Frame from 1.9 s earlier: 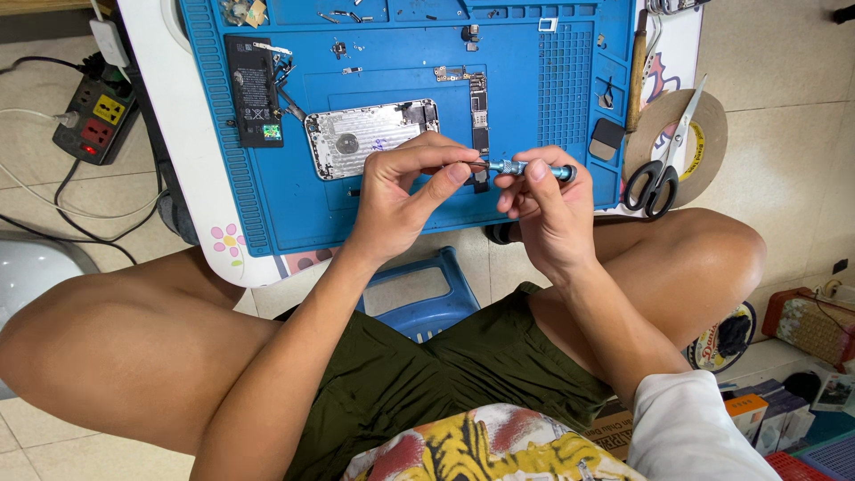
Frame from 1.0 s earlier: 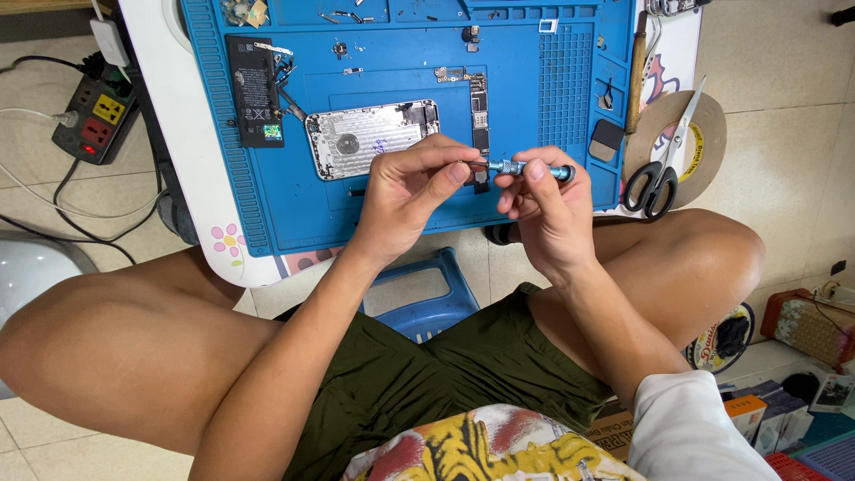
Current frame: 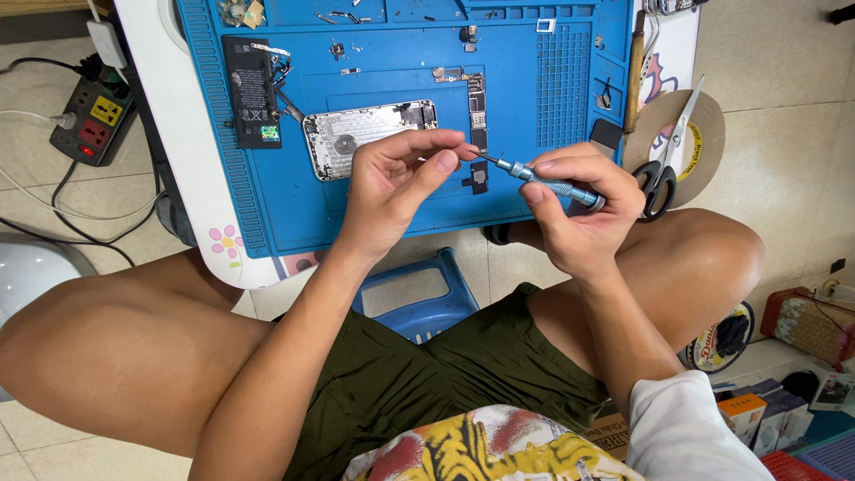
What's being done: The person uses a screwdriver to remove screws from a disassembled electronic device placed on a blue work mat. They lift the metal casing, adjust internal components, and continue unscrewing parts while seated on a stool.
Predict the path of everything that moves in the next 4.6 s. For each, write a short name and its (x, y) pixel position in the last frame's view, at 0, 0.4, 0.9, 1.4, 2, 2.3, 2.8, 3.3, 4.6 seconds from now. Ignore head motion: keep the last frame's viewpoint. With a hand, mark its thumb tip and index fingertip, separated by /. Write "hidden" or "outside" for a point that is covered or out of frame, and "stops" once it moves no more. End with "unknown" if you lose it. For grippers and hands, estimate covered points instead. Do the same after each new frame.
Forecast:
blue metal precision screwdriver: (542, 179) (536, 187) (534, 191) (532, 180) (553, 166) (556, 167) (558, 163) (556, 162) (473, 112)
left hand: (458, 156)/(465, 135) (460, 160)/(466, 149) (458, 161)/(468, 155) (453, 156)/(462, 151) (471, 171)/(475, 168) (471, 175)/(474, 172) (473, 176)/(476, 174) (474, 177)/(477, 175) (429, 155)/(422, 142)
right hand: (524, 179)/(542, 170) (516, 185)/(530, 177) (514, 187)/(526, 177) (527, 183)/(552, 181) (553, 169)/(604, 138) (551, 172)/(626, 136) (551, 169)/(629, 121) (551, 168)/(632, 136) (469, 118)/(503, 91)

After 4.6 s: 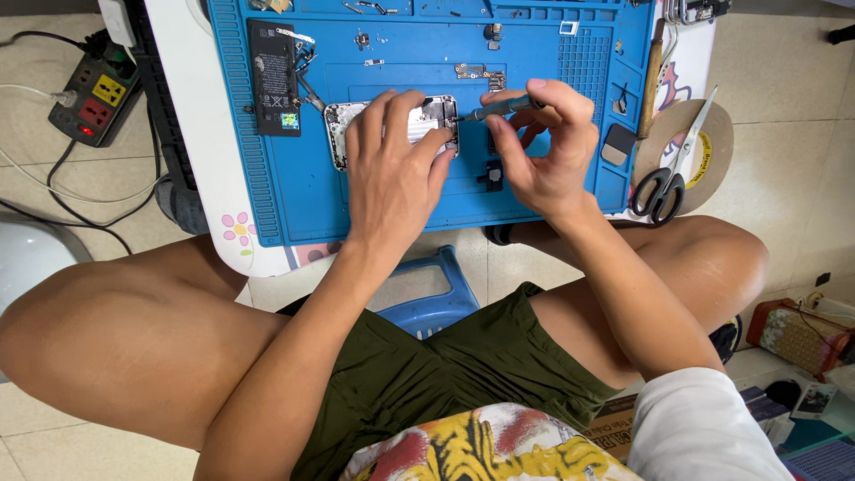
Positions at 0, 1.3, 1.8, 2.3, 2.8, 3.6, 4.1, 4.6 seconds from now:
blue metal precision screwdriver: (502, 107) (483, 115) (481, 117) (479, 116) (466, 114) (456, 114) (460, 116) hidden
left hand: (451, 149)/(445, 135) (441, 151)/(444, 135) (442, 153)/(445, 131) (439, 158)/(440, 135) (432, 160)/(442, 129) (427, 162)/(439, 132) (429, 160)/(439, 133) (432, 160)/(428, 128)
right hand: (496, 114)/(536, 87) (480, 119)/(503, 106) (478, 121)/(500, 106) (481, 111)/(497, 102) (463, 106)/(467, 82) (452, 113)/(491, 103) (461, 116)/(488, 103) (456, 115)/(507, 106)

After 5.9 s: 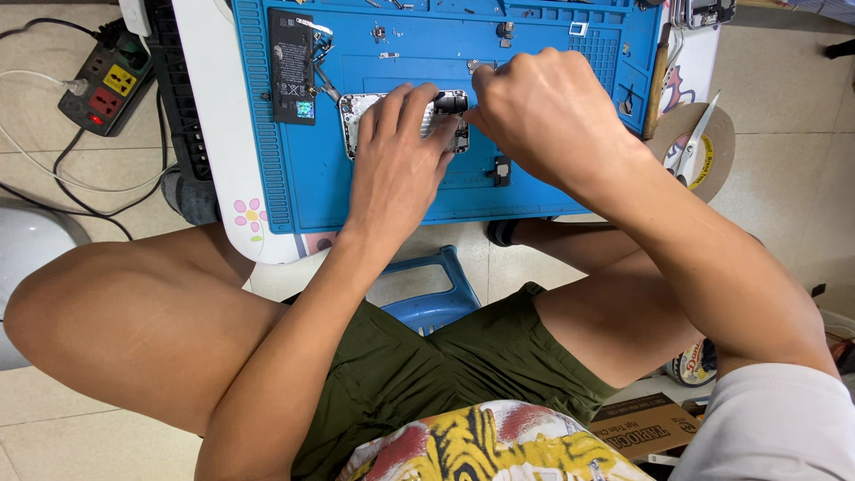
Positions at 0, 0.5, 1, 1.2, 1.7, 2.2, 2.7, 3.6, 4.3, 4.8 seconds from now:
right hand: (476, 115)/(506, 94) (471, 110)/(501, 94) (492, 95)/(500, 92) (458, 100)/(502, 99) (471, 108)/(509, 93) (469, 111)/(503, 90) (457, 111)/(498, 91) (461, 104)/(507, 103) (489, 109)/(494, 95) (498, 91)/(502, 119)

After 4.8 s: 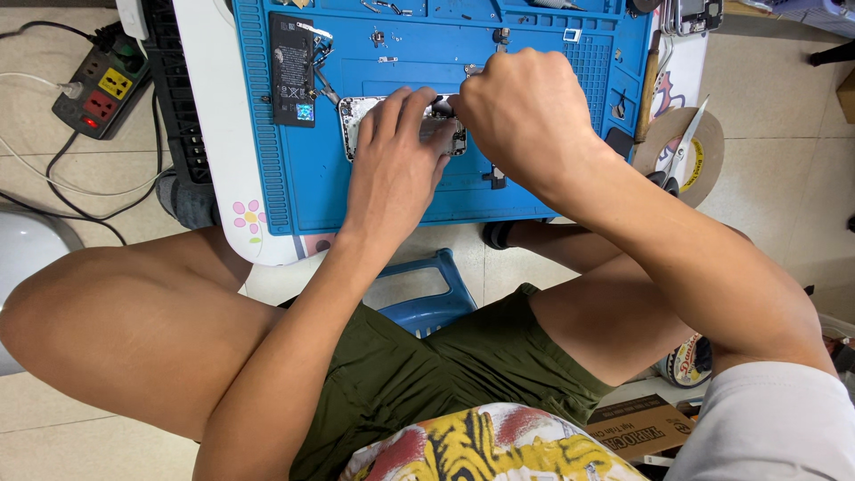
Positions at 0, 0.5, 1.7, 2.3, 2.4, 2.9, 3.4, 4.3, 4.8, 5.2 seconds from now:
blue metal precision screwdriver: hidden hidden (484, 118) hidden hidden hidden hidden (524, 108) (556, 167) (530, 178)
left hand: (440, 152)/(451, 123) (439, 155)/(448, 126) (443, 154)/(450, 124) (443, 157)/(451, 126) (444, 158)/(451, 125) (441, 155)/(450, 127) (440, 155)/(449, 120) (459, 150)/(452, 121) (462, 137)/(457, 120) (460, 132)/(460, 119)
right hand: (496, 96)/(500, 123) (483, 106)/(500, 98) (499, 116)/(497, 88) (474, 114)/(498, 97) (464, 110)/(498, 94) (496, 96)/(505, 121) (500, 101)/(499, 111) (516, 108)/(532, 102) (559, 164)/(557, 159) (543, 172)/(529, 172)

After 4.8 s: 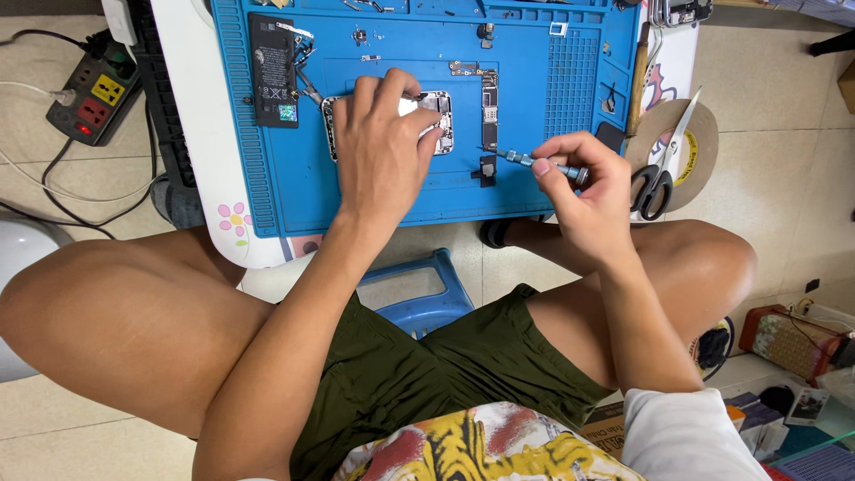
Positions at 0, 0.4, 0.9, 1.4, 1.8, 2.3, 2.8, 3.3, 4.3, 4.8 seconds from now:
blue metal precision screwdriver: (534, 163) (508, 174) (495, 173) (460, 193) (478, 179) (528, 154) (546, 146) (543, 156) (539, 154) (546, 146)
left hand: (441, 135)/(435, 118) (438, 129)/(437, 117) (434, 129)/(433, 115) (427, 130)/(436, 119) (424, 132)/(436, 116) (467, 133)/(469, 116) (463, 128)/(469, 122) (462, 132)/(470, 135) (462, 138)/(470, 140) (468, 145)/(475, 148)
right hand: (538, 159)/(535, 155) (521, 167)/(508, 168) (508, 170)/(496, 167) (471, 187)/(460, 186) (490, 176)/(478, 173) (547, 158)/(534, 142) (553, 155)/(544, 139) (551, 151)/(544, 148) (548, 148)/(542, 146) (557, 141)/(590, 115)

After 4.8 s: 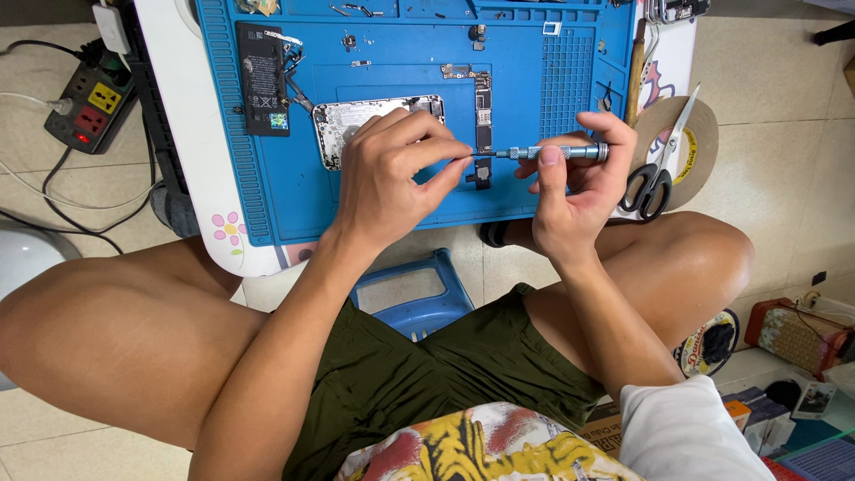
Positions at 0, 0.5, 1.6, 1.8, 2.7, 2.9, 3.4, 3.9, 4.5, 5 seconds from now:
blue metal precision screwdriver: (541, 152) (551, 152) (555, 142) (560, 140) (478, 124) (474, 124) (469, 124) (463, 127) stops
left hand: (462, 153)/(468, 157) (473, 162)/(477, 170) (480, 162)/(480, 166) (478, 160)/(480, 158) (432, 165)/(425, 141) (431, 164)/(422, 143) (431, 167)/(423, 142) (430, 165)/(424, 141) (426, 165)/(420, 144) (428, 164)/(414, 149)
right hand: (551, 148)/(585, 121) (552, 148)/(618, 124) (542, 144)/(626, 117) (549, 140)/(632, 114) (469, 133)/(509, 113) (465, 135)/(502, 116) (461, 134)/(495, 115) (458, 136)/(489, 120) (460, 135)/(480, 121) (442, 121)/(478, 121)

